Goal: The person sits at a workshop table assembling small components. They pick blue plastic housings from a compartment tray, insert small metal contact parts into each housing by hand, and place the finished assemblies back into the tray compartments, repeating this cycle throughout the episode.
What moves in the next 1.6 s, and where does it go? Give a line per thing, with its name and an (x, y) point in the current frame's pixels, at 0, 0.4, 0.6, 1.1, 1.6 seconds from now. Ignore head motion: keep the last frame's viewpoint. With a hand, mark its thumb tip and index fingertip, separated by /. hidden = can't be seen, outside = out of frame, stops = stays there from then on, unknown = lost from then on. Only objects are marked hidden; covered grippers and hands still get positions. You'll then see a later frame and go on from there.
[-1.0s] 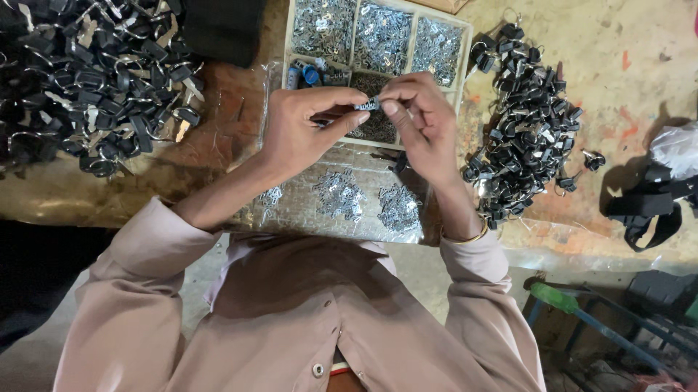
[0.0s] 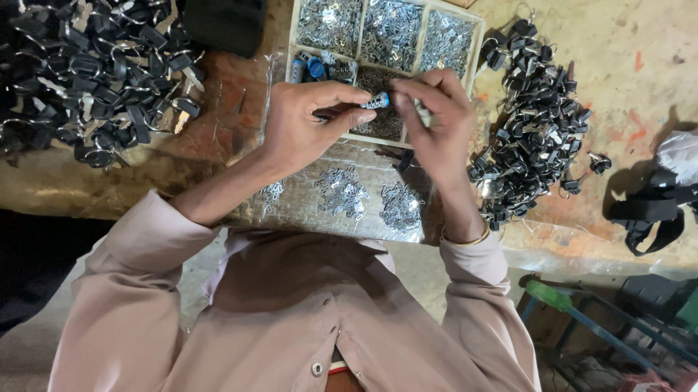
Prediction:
right hand: (391, 103)/(390, 86) (389, 112)/(394, 100) (398, 97)/(403, 87) (385, 109)/(422, 65) (382, 111)/(404, 70)

